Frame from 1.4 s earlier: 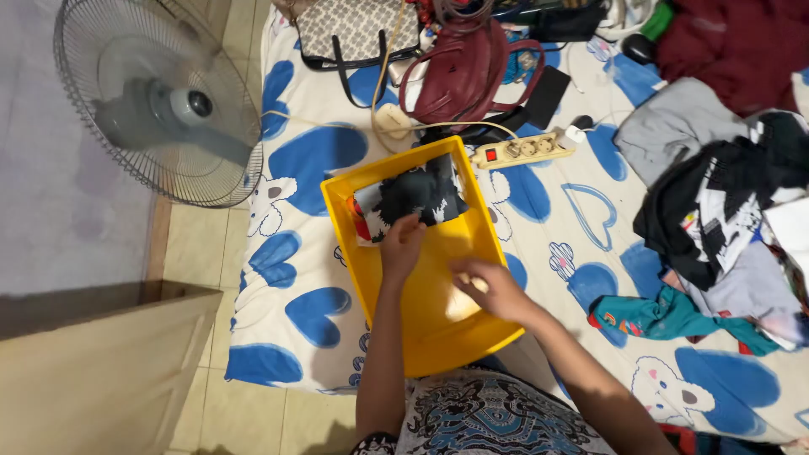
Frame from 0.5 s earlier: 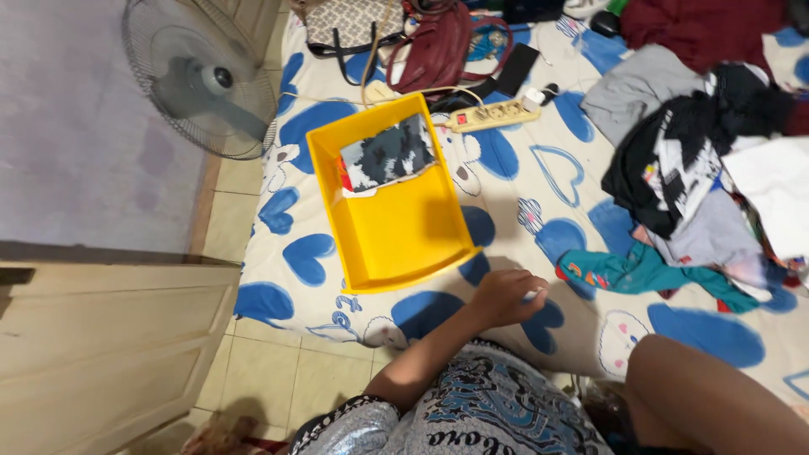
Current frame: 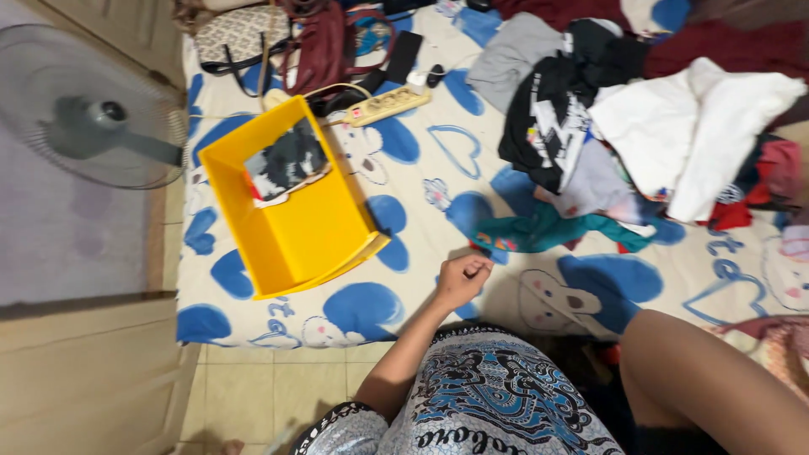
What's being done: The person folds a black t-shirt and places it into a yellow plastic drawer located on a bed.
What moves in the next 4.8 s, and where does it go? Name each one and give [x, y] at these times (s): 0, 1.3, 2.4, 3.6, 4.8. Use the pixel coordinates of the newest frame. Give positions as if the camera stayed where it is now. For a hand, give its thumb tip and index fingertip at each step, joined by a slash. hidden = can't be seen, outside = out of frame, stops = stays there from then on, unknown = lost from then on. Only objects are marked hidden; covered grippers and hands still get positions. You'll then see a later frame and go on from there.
black and white printed t-shirt: [546, 124] [554, 122] [533, 169] [531, 159] [527, 159]
left hand: [489, 266]/[490, 262] [549, 194]/[546, 205] [500, 252]/[495, 261] [494, 248]/[501, 241] [500, 236]/[508, 234]
right hand: [614, 330]/[614, 318] [575, 226]/[569, 224] [545, 248]/[539, 248] [530, 252]/[535, 241] [524, 252]/[553, 243]

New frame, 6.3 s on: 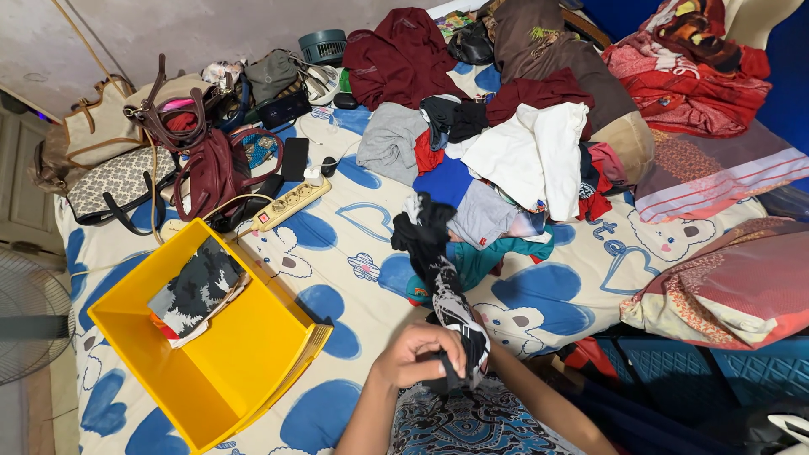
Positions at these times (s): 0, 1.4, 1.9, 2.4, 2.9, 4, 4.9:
black and white printed t-shirt: [442, 284] [482, 284] [479, 278] [485, 268] [463, 287] [506, 278] [529, 279]
left hand: [445, 370]/[451, 365] [476, 303]/[473, 291] [430, 281]/[428, 271] [461, 311]/[452, 298] [439, 299]/[441, 286] [442, 309]/[440, 298] [349, 311]/[349, 302]
right hand: [434, 347]/[428, 317] [514, 258]/[502, 254] [512, 261]/[512, 254] [570, 240]/[590, 223] [510, 296]/[527, 251] [582, 264]/[584, 255] [678, 249]/[682, 224]

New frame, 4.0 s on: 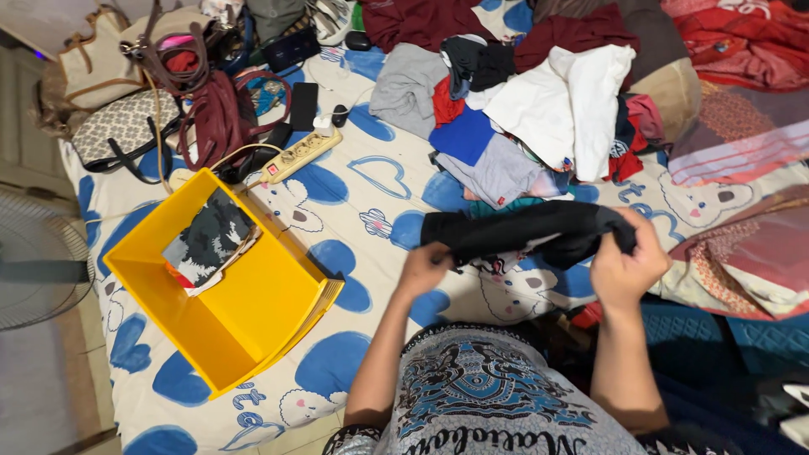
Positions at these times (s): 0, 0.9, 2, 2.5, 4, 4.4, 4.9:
black and white printed t-shirt: [525, 235] [553, 238] [444, 227] [424, 183] [428, 200] stops
left hand: [454, 263]/[452, 252] [359, 261]/[360, 251] [288, 225]/[280, 218] [308, 171]/[311, 174] [373, 295]/[352, 289] [386, 281]/[380, 281] [378, 282]/[378, 278]
right hand: [612, 224]/[615, 215] [727, 214]/[739, 186] [600, 172]/[601, 172] [542, 120]/[535, 119] [508, 267]/[508, 271] [510, 267]/[518, 276] [503, 259]/[508, 268]

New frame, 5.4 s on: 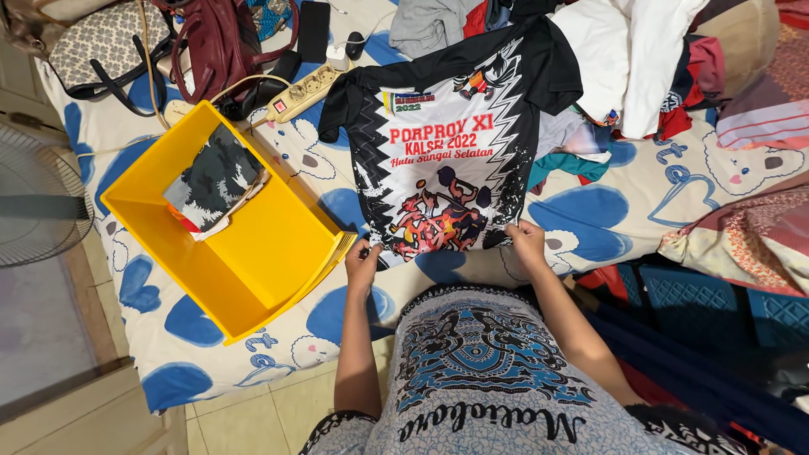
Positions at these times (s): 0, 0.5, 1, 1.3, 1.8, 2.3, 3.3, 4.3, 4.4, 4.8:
left hand: [379, 246]/[375, 254] [385, 254]/[380, 255] [384, 257]/[371, 244] [376, 249]/[379, 245] [372, 257]/[368, 241] [382, 252]/[375, 253] [380, 255]/[373, 243] [391, 267]/[381, 238] [385, 258]/[380, 236] [374, 248]/[370, 236]
right hand: [509, 228]/[509, 236] [514, 225]/[521, 208] [496, 239]/[497, 232] [503, 244]/[500, 234] [509, 242]/[509, 242] [536, 214]/[533, 219] [536, 222]/[535, 219] [531, 258]/[536, 245] [539, 240]/[546, 228] [559, 223]/[553, 218]

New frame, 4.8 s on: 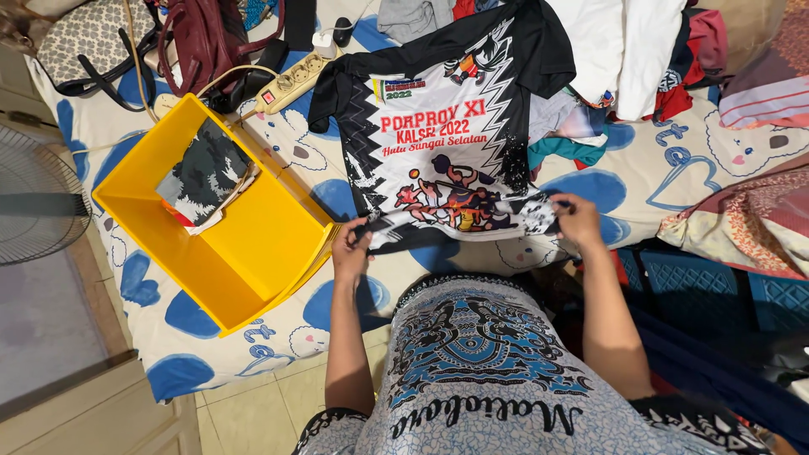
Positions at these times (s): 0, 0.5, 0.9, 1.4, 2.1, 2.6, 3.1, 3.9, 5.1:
black and white printed t-shirt: [436, 142] [440, 142] [440, 141] [439, 142] [443, 147] [445, 163] [455, 158] [448, 168] [453, 165]
left hand: [370, 234]/[365, 222] [381, 253]/[384, 244] [374, 256]/[379, 252] [378, 252]/[382, 243] [376, 256]/[378, 247] [381, 269]/[378, 256] [440, 247]/[435, 236] [370, 243]/[358, 244] [385, 276]/[378, 270]
right hand: [558, 204]/[552, 199] [543, 227]/[533, 215] [552, 228]/[548, 217] [546, 226]/[549, 208] [537, 218]/[547, 211] [560, 227]/[568, 217] [544, 212]/[559, 205] [534, 190]/[545, 185] [538, 243]/[551, 229]

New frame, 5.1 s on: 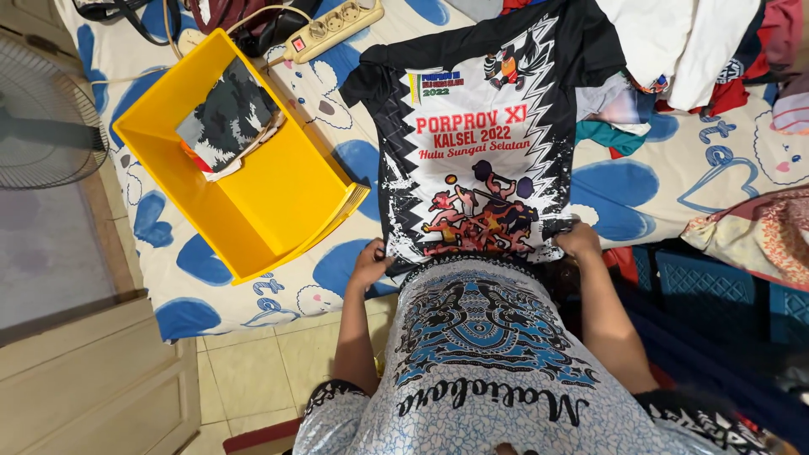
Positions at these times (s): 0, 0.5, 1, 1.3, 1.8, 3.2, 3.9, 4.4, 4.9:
black and white printed t-shirt: [474, 149] [471, 148] [470, 154] [469, 156] [466, 154] [475, 127] [466, 113] [459, 129] [464, 127]
left hand: [392, 256]/[386, 249] [378, 250]/[371, 240] [422, 220]/[421, 208] [460, 216]/[460, 177] [455, 215]/[452, 181] [459, 153]/[446, 141] [417, 25]/[417, 24] [366, 115]/[344, 109] [327, 88]/[339, 95]
right hand: [551, 240]/[566, 226] [571, 225]/[576, 214] [538, 238]/[545, 216] [526, 240]/[527, 219] [553, 164]/[556, 150] [555, 54]/[559, 54] outside [491, 106]/[485, 104] [472, 117]/[466, 119]

